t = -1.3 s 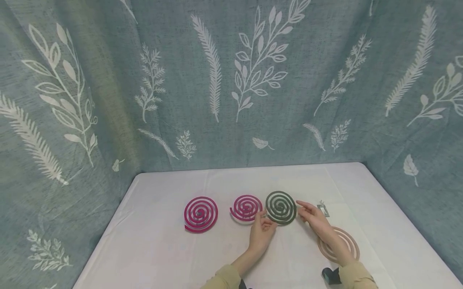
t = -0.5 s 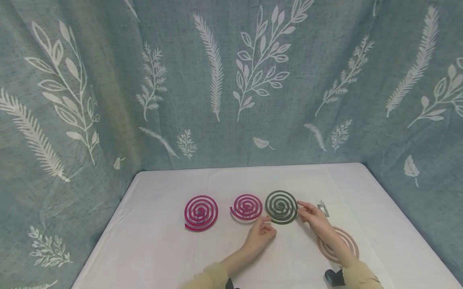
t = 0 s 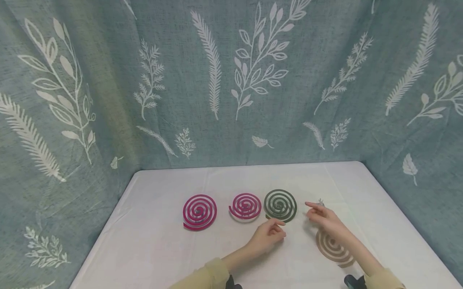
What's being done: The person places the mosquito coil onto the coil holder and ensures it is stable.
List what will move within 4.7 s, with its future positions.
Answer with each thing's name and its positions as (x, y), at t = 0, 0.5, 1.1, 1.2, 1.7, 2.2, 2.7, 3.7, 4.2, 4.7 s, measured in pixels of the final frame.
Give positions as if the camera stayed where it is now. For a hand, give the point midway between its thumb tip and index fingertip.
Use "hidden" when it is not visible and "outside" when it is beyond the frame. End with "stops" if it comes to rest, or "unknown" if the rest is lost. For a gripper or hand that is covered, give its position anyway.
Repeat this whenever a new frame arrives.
tan mosquito coil: (336, 244) (336, 244) (336, 244) (336, 244) (336, 245) (334, 244) (329, 239) (322, 235) (319, 230) (321, 220)
left hand: (275, 226) (287, 226) (296, 238) (298, 240) (304, 246) (304, 243) (303, 234) (297, 230) (292, 225) (294, 217)
right hand: (295, 206) (320, 217) (338, 229) (338, 230) (333, 233) (330, 233) (329, 232) (323, 232) (324, 226) (328, 216)

